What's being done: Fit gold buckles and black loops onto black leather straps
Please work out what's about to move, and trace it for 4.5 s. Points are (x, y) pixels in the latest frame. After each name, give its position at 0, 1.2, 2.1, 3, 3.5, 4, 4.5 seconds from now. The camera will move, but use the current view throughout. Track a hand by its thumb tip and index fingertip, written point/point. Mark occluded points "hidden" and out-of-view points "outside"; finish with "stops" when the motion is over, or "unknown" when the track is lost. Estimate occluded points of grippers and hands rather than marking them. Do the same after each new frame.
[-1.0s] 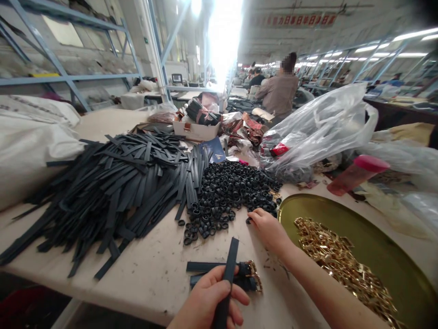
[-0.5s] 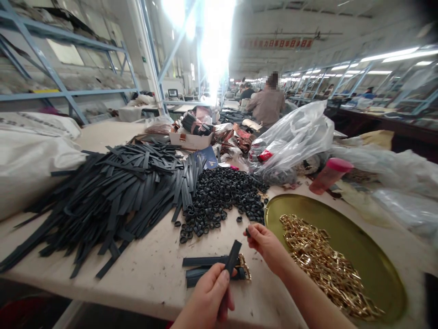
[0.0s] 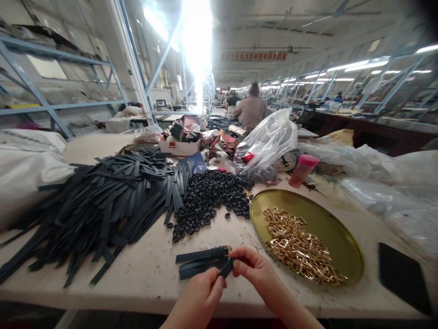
black leather strap: (223, 273) (226, 270) (227, 294) (228, 286) (233, 300) (233, 304) (211, 263)
gold buckle: hidden (270, 236) (238, 273) (226, 294) (226, 303) (222, 306) hidden
left hand: (222, 277)/(227, 291) (229, 272)/(231, 286) (226, 293)/(229, 306) (229, 292)/(226, 306) (232, 306)/(224, 319) (228, 313)/(220, 326) (214, 266)/(214, 276)
right hand: (233, 264)/(231, 259) (268, 238)/(268, 244) (242, 274)/(243, 268) (229, 288)/(228, 294) (235, 301)/(233, 309) (227, 309)/(230, 312) (226, 230)/(225, 235)

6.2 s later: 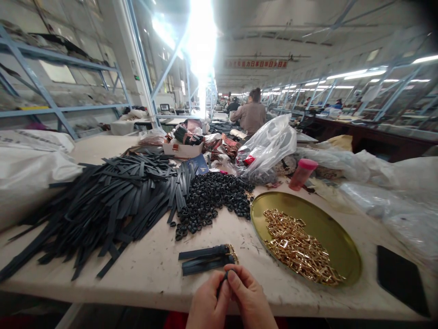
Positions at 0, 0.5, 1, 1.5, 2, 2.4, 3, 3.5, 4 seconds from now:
black leather strap: (224, 278) (229, 279) (226, 293) (229, 301) outside outside (223, 274) hidden hidden
gold buckle: hidden (224, 276) (229, 280) (248, 291) hidden hidden hidden hidden hidden
small black loop: (227, 274) (232, 279) (228, 291) (238, 295) hidden hidden hidden hidden hidden
left hand: (230, 280)/(234, 285) (225, 281)/(222, 273) (225, 285)/(225, 286) (234, 303)/(230, 303) outside outside (226, 279)/(226, 281) (211, 217)/(214, 208) (221, 191)/(218, 184)
right hand: (231, 271)/(226, 270) (240, 266)/(230, 275) (228, 289)/(230, 290) (234, 290)/(236, 280) outside outside (232, 270)/(226, 268) (239, 201)/(243, 193) (228, 192)/(229, 186)

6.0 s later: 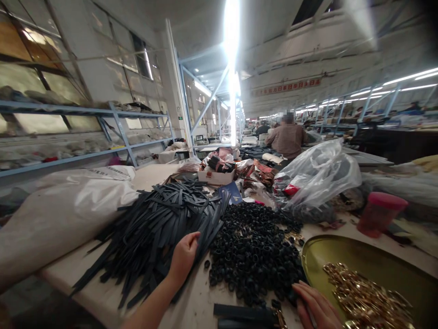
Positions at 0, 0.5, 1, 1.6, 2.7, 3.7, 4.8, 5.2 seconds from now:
black leather strap: (202, 234) outside outside outside outside outside outside outside
small black loop: hidden (275, 300) (275, 300) (276, 303) outside hidden hidden hidden
gold buckle: hidden hidden hidden hidden hidden (361, 318) outside outside

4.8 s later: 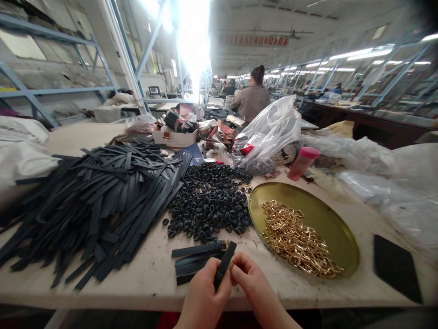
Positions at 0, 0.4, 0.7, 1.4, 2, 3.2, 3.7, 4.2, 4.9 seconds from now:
black leather strap: (223, 267) (217, 264) (218, 271) (217, 280) (223, 294) (231, 297) (233, 315) (236, 318) (223, 271)
gold buckle: (232, 263) (229, 276) (232, 285) (230, 294) (234, 307) (225, 309) (223, 320) (224, 315) hidden
left hand: (228, 273)/(229, 280) (224, 271)/(223, 279) (230, 279)/(226, 287) (228, 290)/(225, 302) (232, 305)/(236, 304) (229, 306)/(227, 321) (230, 321)/outside (230, 324)/outside (226, 273)/(224, 280)
right hand: (226, 266)/(230, 270) (229, 284)/(229, 299) (231, 295)/(228, 307) (231, 308)/(229, 326) (236, 314)/(235, 291) (230, 300)/(229, 305) outside/(226, 324) (230, 324)/(236, 325) (241, 231)/(239, 233)

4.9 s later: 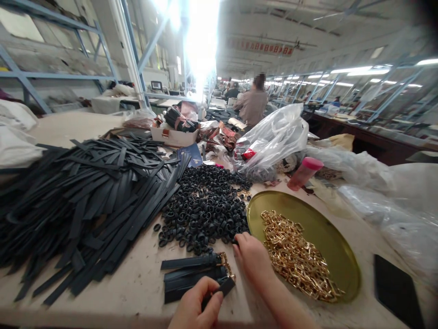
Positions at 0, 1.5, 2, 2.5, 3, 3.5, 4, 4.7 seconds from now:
black leather strap: (219, 292) (223, 304) (223, 295) (226, 313) outside outside outside outside
small black loop: (235, 240) (233, 297) (231, 296) (227, 318) outside outside hidden hidden
left hand: (222, 295)/(220, 303) (222, 312)/(218, 326) unknown
right hand: (240, 244)/(237, 246) (238, 305)/(234, 289) (238, 299)/(229, 286) outside/(229, 324) outside outside outside outside

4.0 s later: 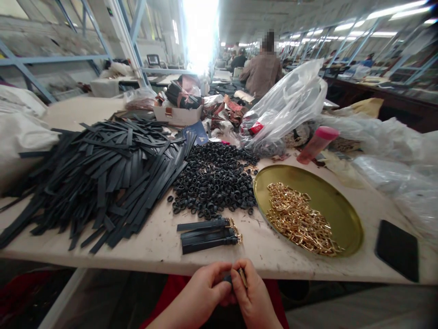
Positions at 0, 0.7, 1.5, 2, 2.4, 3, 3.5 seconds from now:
black leather strap: (229, 279) (231, 309) (200, 246) (203, 246) (191, 249) stops
gold buckle: (242, 276) (245, 295) (237, 254) (233, 235) hidden hidden hidden
black leather strap: hidden hidden hidden (156, 188) (220, 256) (214, 260) (222, 230)
small black loop: hidden hidden hidden hidden hidden (239, 205) (234, 216)
left hand: (232, 292)/(242, 271) (229, 317)/(237, 312) (171, 200)/(171, 199) (151, 191)/(154, 190) (224, 270)/(226, 273) (218, 253)/(225, 247) (224, 231)/(229, 240)
right hand: (232, 273)/(231, 276) (235, 295)/(233, 304) (217, 232)/(218, 219) (226, 229)/(226, 217) (228, 245)/(226, 257) (242, 209)/(238, 210) (234, 216)/(236, 223)

